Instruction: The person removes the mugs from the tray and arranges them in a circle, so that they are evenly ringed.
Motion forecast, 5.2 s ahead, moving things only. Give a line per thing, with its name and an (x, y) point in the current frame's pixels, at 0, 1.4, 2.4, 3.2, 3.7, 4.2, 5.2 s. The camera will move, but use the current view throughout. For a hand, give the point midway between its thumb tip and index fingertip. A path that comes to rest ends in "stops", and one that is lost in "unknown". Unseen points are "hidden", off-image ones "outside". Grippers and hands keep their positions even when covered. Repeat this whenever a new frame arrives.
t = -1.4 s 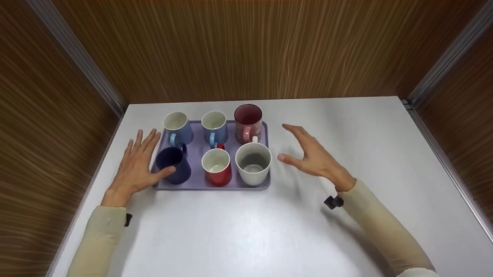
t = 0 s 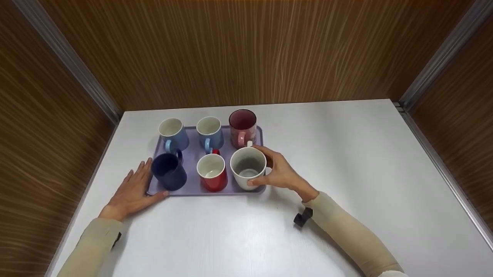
white mug: (249, 168) (270, 156) (308, 132) (318, 124) (323, 124) stops
right hand: (252, 163) (273, 150) (312, 124) (323, 117) (329, 117) (331, 118) (334, 115)

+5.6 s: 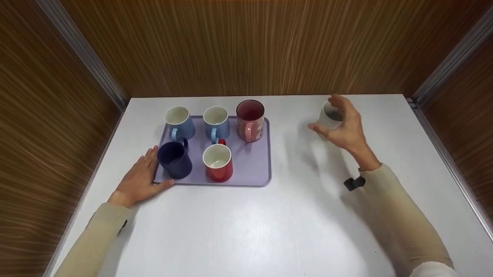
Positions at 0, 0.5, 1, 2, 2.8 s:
right hand: (324, 110) (282, 129) (248, 152) (221, 158) (221, 155)

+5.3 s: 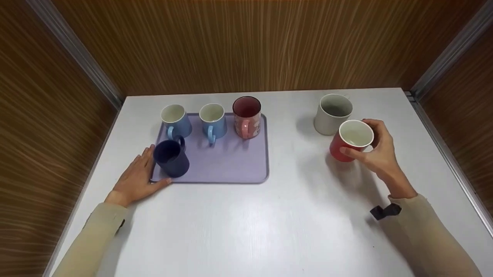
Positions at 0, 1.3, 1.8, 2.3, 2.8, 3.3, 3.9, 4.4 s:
red mug with white inside: (351, 141) (359, 132) stops
right hand: (355, 133) (365, 124) (363, 122) (365, 120) (347, 119) (281, 124) (213, 146) (184, 152)

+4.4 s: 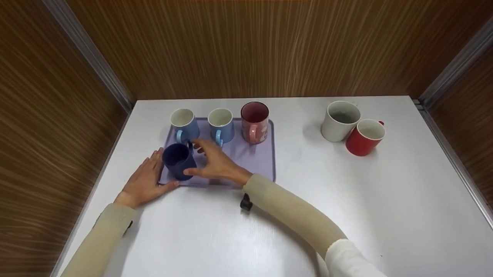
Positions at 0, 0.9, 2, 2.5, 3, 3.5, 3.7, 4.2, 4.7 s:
navy blue mug: (180, 162) (178, 161) (203, 161) (225, 163) (244, 165) (265, 166) (273, 165) (290, 163) (307, 162)
right hand: (192, 155) (181, 157) (205, 157) (228, 157) (247, 162) (269, 160) (276, 160) (295, 159) (312, 158)

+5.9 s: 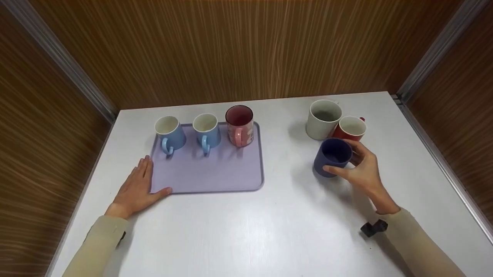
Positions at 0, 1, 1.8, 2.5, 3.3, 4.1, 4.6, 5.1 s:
navy blue mug: (332, 158) (350, 158) (356, 156) stops
right hand: (336, 153) (354, 154) (360, 151) (361, 151) (366, 145) (284, 137) (250, 137) (238, 133)

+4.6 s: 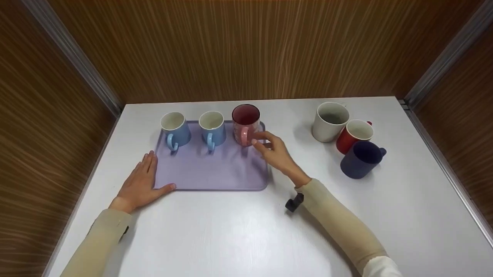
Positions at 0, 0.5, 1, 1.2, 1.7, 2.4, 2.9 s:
pink patterned mug: (246, 125) (246, 125) (247, 123) (247, 124) (247, 126) (265, 123) (282, 127)
right hand: (256, 136) (244, 132) (245, 135) (251, 135) (256, 136) (280, 135) (302, 136)

